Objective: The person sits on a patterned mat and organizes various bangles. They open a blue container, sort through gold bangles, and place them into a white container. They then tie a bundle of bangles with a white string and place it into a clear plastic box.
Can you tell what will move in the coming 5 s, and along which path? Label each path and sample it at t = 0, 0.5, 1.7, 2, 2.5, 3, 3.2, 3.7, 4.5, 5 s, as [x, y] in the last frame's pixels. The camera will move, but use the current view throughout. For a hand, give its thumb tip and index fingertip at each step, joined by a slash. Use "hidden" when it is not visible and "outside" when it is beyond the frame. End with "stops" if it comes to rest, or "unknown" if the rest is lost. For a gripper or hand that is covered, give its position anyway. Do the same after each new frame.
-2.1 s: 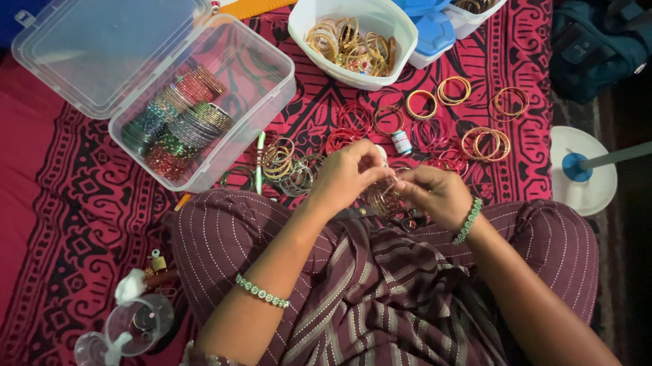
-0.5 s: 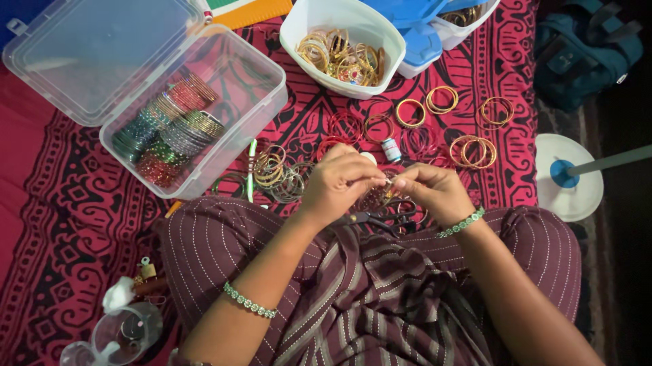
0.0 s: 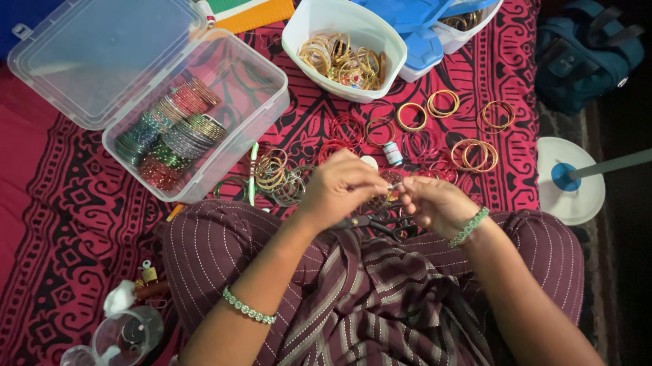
maroon bangle bundle tied with white string: [380, 198] [382, 209] [386, 207] [388, 208] [393, 210] [387, 208] [391, 206] [394, 205] [390, 194] [387, 199]
left hand: [385, 191]/[384, 184] [393, 197]/[390, 190] [390, 191]/[376, 175] [395, 196]/[392, 189] [393, 204]/[389, 199] [390, 194]/[386, 188] [394, 195]/[389, 189] [392, 187]/[388, 187] [389, 195]/[382, 188] [381, 176]/[360, 144]
right hand: [410, 183]/[403, 191] [398, 191]/[391, 197] [404, 193]/[399, 194] [407, 193]/[401, 193] [405, 203]/[407, 193] [404, 185]/[398, 192] [405, 184]/[399, 190] [405, 181]/[400, 189] [415, 172]/[409, 174] [407, 177]/[402, 179]

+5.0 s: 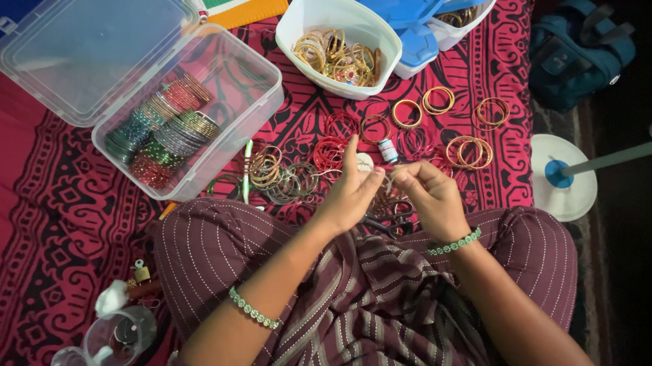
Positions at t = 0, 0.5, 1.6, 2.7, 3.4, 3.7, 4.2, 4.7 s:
maroon bangle bundle tied with white string: [383, 197] [371, 172] [373, 169] [386, 191] [293, 144] [198, 122] [201, 112] [204, 110]
left hand: [377, 174]/[356, 143] [380, 177]/[363, 133] [383, 182]/[367, 129] [390, 185]/[385, 136] [335, 173]/[285, 95] [248, 143]/[213, 96] [202, 152]/[142, 81] [204, 119]/[175, 72]
right hand: [402, 175]/[397, 177] [400, 183]/[402, 180] [393, 178]/[390, 171] [379, 224]/[374, 174] [347, 153]/[307, 117] [237, 134]/[221, 117] [217, 130]/[224, 114] [213, 128]/[209, 117]

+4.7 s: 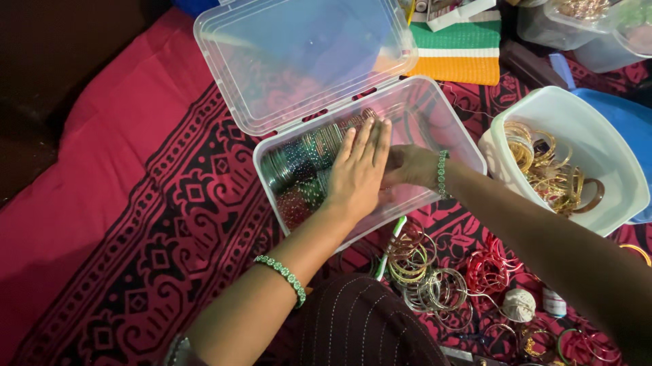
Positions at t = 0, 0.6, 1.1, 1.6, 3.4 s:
left hand: [380, 174]/[383, 121] [381, 180]/[383, 132] [374, 181]/[388, 141] [341, 190]/[359, 150] unknown
right hand: [380, 183]/[371, 163] [382, 192]/[377, 169] [382, 195]/[378, 173] [389, 193]/[382, 161] [645, 354]/[636, 333]

